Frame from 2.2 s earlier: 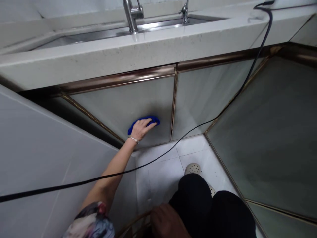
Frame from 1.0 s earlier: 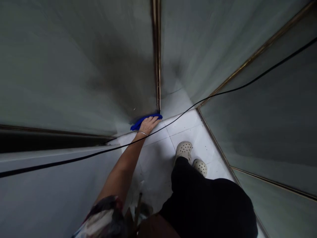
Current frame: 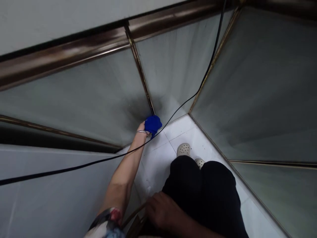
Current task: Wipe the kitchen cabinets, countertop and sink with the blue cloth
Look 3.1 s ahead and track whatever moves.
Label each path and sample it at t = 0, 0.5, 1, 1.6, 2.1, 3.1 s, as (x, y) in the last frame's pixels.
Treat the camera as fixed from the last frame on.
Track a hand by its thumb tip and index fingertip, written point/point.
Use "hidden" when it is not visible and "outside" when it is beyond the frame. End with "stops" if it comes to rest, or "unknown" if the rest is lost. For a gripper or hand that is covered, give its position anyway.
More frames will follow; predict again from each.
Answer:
blue cloth: (143, 115) (139, 100) (134, 120) (135, 166) (150, 171) (153, 187)
right hand: (147, 209)/(149, 214) (147, 209)/(150, 211) (145, 209)/(149, 213) (141, 213)/(146, 214) (190, 175)/(185, 170) (194, 165)/(187, 160)

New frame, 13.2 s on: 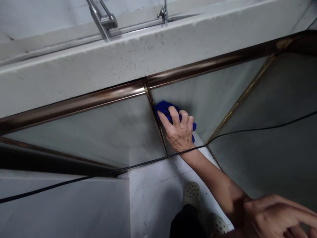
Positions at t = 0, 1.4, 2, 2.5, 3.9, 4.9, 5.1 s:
blue cloth: (173, 117) (196, 107) (173, 143) hidden (269, 107) outside (312, 91)
right hand: (165, 123)/(157, 110) (189, 117)/(203, 93) (174, 151)/(167, 141) unknown

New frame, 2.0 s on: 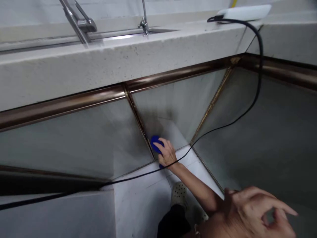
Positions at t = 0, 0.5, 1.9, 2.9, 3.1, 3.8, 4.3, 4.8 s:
blue cloth: (158, 147) hidden (230, 109) (268, 95) (253, 96) (247, 120) (254, 98) (272, 113)
left hand: (280, 215)/(292, 211) (256, 175)/(263, 179) (235, 165)/(242, 169) (234, 168)/(245, 169) (238, 170)/(249, 172) (226, 165)/(235, 165) (235, 167)/(246, 169) (222, 162)/(229, 160)

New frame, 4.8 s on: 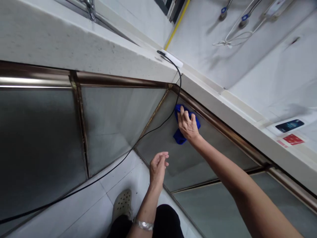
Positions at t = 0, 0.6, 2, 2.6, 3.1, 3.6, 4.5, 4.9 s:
blue cloth: (186, 122) (176, 112) (169, 116) (164, 133) (176, 110) (163, 124) (152, 152) (163, 165)
left hand: (165, 156)/(169, 154) (167, 155)/(171, 154) (172, 159)/(176, 158) (171, 159)/(176, 157) (171, 158)/(176, 156) (172, 161)/(177, 160) (176, 167)/(180, 165) (185, 170)/(190, 166)
right hand: (182, 120)/(177, 110) (171, 109)/(168, 99) (161, 114)/(160, 104) (157, 132)/(152, 125) (174, 107)/(172, 97) (157, 124)/(154, 114) (146, 154)/(142, 152) (157, 167)/(153, 164)

